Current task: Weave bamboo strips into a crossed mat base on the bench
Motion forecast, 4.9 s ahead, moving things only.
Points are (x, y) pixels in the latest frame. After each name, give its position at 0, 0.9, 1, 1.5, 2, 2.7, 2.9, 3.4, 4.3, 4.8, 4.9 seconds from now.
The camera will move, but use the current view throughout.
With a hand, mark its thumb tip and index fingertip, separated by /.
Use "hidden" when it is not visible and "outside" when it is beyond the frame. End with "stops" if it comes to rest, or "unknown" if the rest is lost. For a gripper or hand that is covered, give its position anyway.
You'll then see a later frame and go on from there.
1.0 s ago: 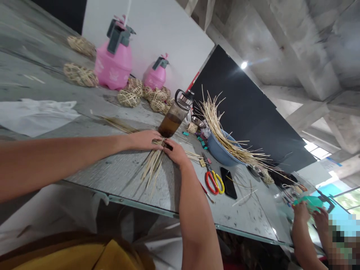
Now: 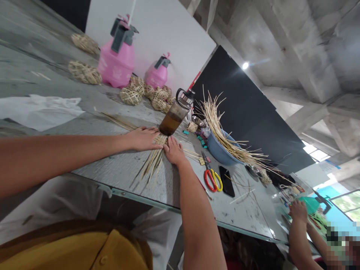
left hand: (162, 148)/(163, 136) (161, 148)/(162, 137) (160, 147)/(162, 137) (159, 145)/(163, 138) (157, 146)/(163, 138) (160, 147)/(163, 139) (161, 148)/(163, 141) (160, 149)/(163, 140) (160, 148)/(167, 142) (159, 152)/(167, 146) (159, 152)/(167, 147)
right hand: (163, 146)/(168, 138) (161, 146)/(165, 137) (158, 146)/(162, 139) (156, 148)/(160, 139) (158, 146)/(163, 139) (160, 146)/(158, 140) (164, 144)/(158, 143) (169, 142)/(166, 140) (167, 144)/(163, 144) (166, 148)/(165, 147) (163, 151)/(164, 147)

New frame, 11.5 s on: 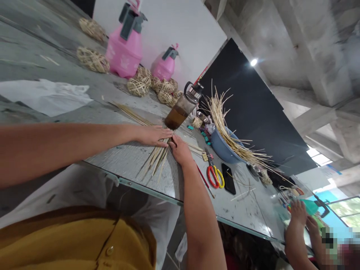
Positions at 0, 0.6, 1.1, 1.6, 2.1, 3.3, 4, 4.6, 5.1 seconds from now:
left hand: (166, 147)/(173, 137) (166, 147)/(171, 134) (167, 146)/(169, 133) (167, 147)/(169, 132) (167, 147)/(170, 134) (169, 135)/(164, 137) (167, 133)/(166, 132) (164, 133)/(166, 133) (164, 132)/(165, 133)

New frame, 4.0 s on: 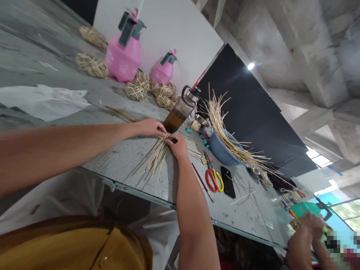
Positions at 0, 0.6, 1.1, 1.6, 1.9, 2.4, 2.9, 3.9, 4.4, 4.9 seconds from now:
right hand: (166, 141)/(167, 140) (171, 140)/(168, 140) stops

